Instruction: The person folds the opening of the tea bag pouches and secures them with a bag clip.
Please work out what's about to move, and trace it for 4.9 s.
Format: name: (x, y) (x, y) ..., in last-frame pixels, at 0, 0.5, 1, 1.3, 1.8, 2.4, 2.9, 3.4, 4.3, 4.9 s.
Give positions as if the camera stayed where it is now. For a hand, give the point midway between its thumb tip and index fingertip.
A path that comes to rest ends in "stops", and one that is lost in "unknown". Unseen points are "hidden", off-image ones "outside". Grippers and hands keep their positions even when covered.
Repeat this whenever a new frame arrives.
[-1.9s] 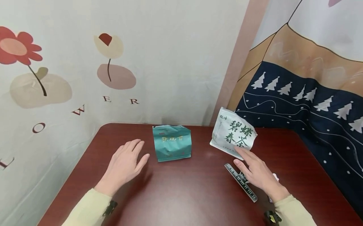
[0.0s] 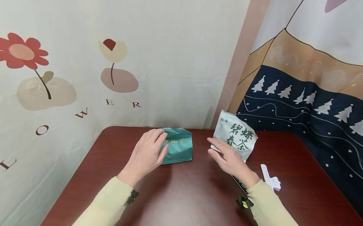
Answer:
left hand: (161, 140) (165, 135) (170, 131) (172, 131) stops
right hand: (204, 146) (200, 144) (195, 141) (192, 140) (187, 137) (185, 135) stops

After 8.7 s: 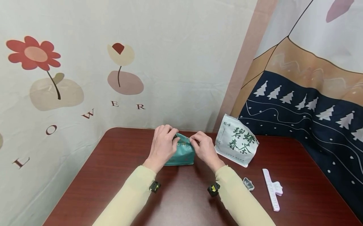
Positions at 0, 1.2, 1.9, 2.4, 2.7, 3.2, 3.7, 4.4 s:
right hand: (184, 140) (186, 142) (193, 147) (205, 152) (211, 154) (218, 159) (226, 164) (235, 172)

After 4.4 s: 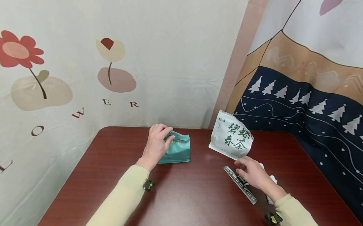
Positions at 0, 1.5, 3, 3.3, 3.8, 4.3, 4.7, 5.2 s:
black piano-key bag clip: (240, 184) (240, 183) (237, 176) (235, 174) (232, 171) (229, 169) (228, 167) (227, 165)
right hand: (231, 168) (238, 181) (233, 174) (232, 170) (229, 166) (227, 164) (226, 163) (225, 161)

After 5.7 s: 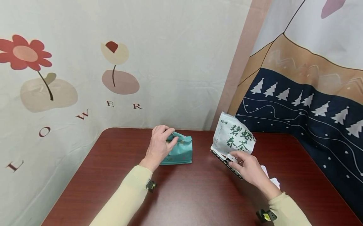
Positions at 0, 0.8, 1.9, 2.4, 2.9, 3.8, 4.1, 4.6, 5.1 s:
black piano-key bag clip: (227, 163) (223, 158) (215, 150) (210, 148) (208, 145) (206, 143) (206, 143) (204, 143) (203, 142)
right hand: (225, 160) (222, 155) (213, 147) (209, 144) (205, 142) (205, 140) (205, 139) (202, 140) (201, 139)

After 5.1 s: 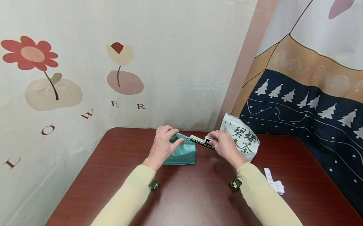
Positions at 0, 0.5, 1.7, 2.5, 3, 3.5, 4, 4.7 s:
black piano-key bag clip: (206, 143) (206, 143) (205, 142) (202, 141) (201, 140) (201, 140) (201, 139) (197, 139)
right hand: (205, 140) (203, 140) (202, 138) (199, 138) (197, 137) (197, 137) (197, 137) (193, 135)

